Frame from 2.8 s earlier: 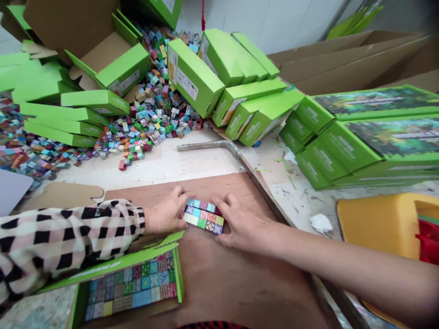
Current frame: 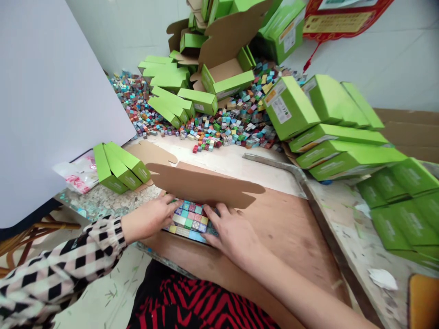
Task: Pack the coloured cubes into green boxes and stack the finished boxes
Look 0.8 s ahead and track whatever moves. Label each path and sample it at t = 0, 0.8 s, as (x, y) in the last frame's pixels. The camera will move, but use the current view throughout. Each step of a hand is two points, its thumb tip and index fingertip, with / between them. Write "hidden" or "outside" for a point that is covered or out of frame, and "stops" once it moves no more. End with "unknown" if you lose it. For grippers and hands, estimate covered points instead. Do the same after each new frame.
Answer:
left hand: (171, 217)/(183, 205) (169, 214)/(165, 204)
right hand: (205, 232)/(203, 207) (210, 223)/(212, 220)

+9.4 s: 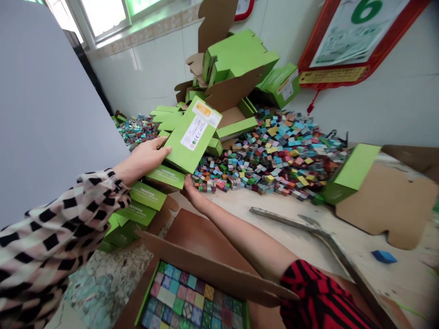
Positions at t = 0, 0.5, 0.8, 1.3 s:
stack of green boxes: (171, 164) (182, 172) (187, 174) (190, 181)
empty open green box: (374, 187) (374, 187) (401, 192) (398, 195)
left hand: (173, 147)/(172, 140) (203, 180)/(206, 160) (214, 201)/(215, 179) (203, 195)/(200, 180)
right hand: (185, 175)/(183, 171) (208, 211)/(206, 211) (328, 185)/(329, 191) (325, 180)/(328, 180)

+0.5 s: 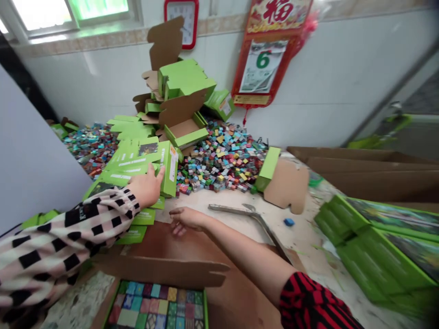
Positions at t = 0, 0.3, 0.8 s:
stack of green boxes: (141, 181) (146, 182) (150, 188)
left hand: (162, 186)/(164, 167) (173, 204)/(175, 184) (163, 200)/(161, 187)
right hand: (171, 215)/(169, 215) (253, 178)/(255, 182) (253, 175)/(255, 175)

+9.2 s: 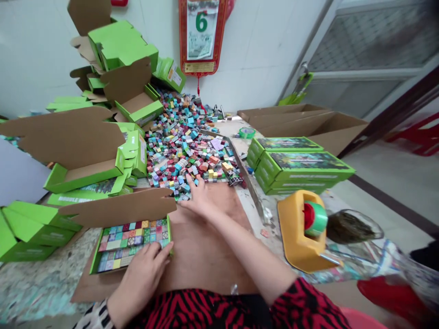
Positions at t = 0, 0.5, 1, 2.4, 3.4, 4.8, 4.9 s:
open green box filled with cubes: (132, 244) (123, 254) (109, 253) (111, 249) stops
black patterned cube block: (235, 180) (235, 180) (235, 180) hidden (197, 241) stops
grey and yellow cube strip: hidden hidden hidden (185, 236) (185, 226) (188, 230) (187, 230)
left hand: (167, 258)/(173, 245) (157, 263)/(161, 248) (148, 248)/(152, 236) (189, 240)/(187, 229) (186, 226)/(185, 218) (192, 235)/(190, 218) (192, 237)/(187, 218)
right hand: (181, 202)/(188, 175) (188, 213)/(180, 194) (213, 183)/(211, 177) unknown

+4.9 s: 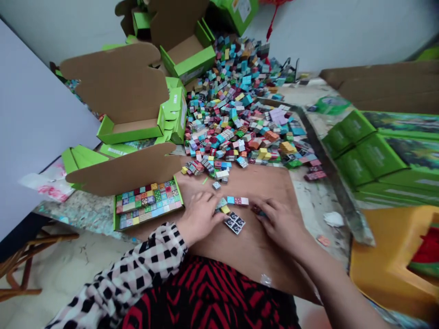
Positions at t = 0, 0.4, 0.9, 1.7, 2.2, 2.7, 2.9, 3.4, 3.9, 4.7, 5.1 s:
grey and yellow cube strip: (223, 207) (219, 215) (216, 215) (214, 217) (214, 217) (214, 220) (215, 224) (214, 226) (215, 222) (214, 222) (211, 223)
left hand: (227, 215)/(224, 195) (220, 228)/(213, 209) (212, 220)/(210, 210) (206, 209)/(212, 198) (203, 211)/(206, 199) (203, 213)/(212, 204) (206, 212)/(214, 207) (212, 207)/(219, 201) (211, 230)/(214, 222) (209, 227)/(217, 219) (206, 227)/(212, 223)
right hand: (260, 213)/(250, 201) (236, 211)/(229, 205) (215, 195)/(217, 196) (221, 210)/(221, 210) (221, 209)/(223, 212) (222, 212)/(222, 213) (224, 215)/(221, 216) (225, 217)/(222, 219) (215, 207)/(214, 196) (222, 207)/(219, 206) (220, 224)/(218, 223)

